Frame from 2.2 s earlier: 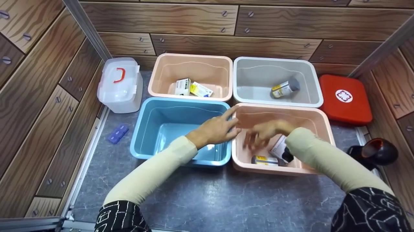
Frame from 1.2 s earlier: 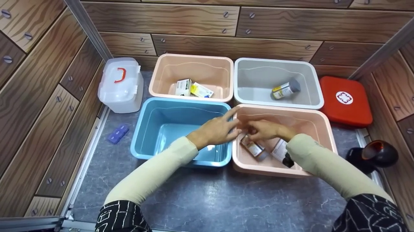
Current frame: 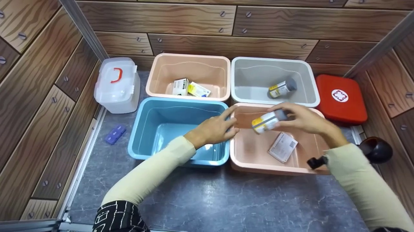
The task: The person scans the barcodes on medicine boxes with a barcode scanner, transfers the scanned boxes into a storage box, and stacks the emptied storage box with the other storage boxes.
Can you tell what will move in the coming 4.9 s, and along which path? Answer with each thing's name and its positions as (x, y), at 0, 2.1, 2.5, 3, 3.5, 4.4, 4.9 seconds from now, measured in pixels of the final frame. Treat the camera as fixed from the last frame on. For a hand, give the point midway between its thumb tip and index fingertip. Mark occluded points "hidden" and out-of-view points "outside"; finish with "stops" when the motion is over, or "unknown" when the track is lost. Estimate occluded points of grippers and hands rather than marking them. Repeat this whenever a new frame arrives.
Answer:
medicine bottle with yellow-white label and gray cap: (268, 121) hidden hidden hidden (347, 148) (358, 104) (306, 77)

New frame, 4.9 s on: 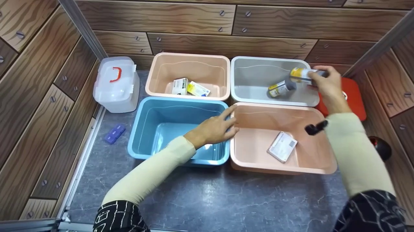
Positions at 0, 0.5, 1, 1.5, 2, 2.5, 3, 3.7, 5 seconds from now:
medicine bottle with yellow-white label and gray cap: (306, 76) (247, 96) stops
white and orange medicine box: (283, 147) (283, 147) (283, 147) (278, 156) (272, 158) (264, 134) (272, 123) (282, 112) (300, 107)
right hand: (313, 76) (289, 81) (278, 134) (282, 153) (280, 154) (278, 135) (284, 126) (288, 110) (304, 112)

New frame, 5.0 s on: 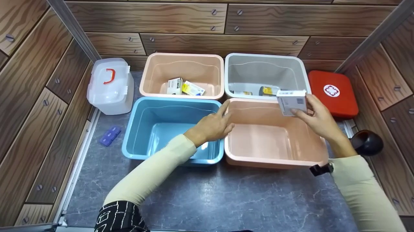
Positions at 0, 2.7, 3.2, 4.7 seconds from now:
white and orange medicine box: (292, 103) (334, 84) (253, 69) (192, 92)
right hand: (297, 108) (351, 89) (271, 73) (258, 91)

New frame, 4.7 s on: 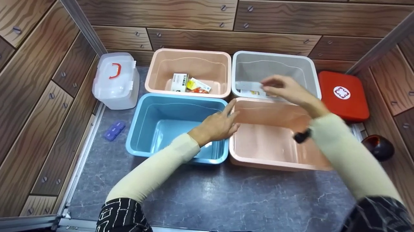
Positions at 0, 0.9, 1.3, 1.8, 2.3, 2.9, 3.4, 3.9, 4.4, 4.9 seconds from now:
pink plastic storage box: (281, 135) (281, 135) (282, 135) (287, 134) (295, 116) (284, 100) (211, 101) (169, 105) (178, 118) (186, 123)
left hand: (244, 120) (244, 120) (242, 115) (244, 111) (242, 91) (221, 74) (167, 70) (130, 74) (144, 95) (154, 105)
right hand: (266, 91) (335, 134) (334, 145) (345, 144) (364, 126) (361, 106) (285, 109) (241, 113) (241, 123) (244, 128)

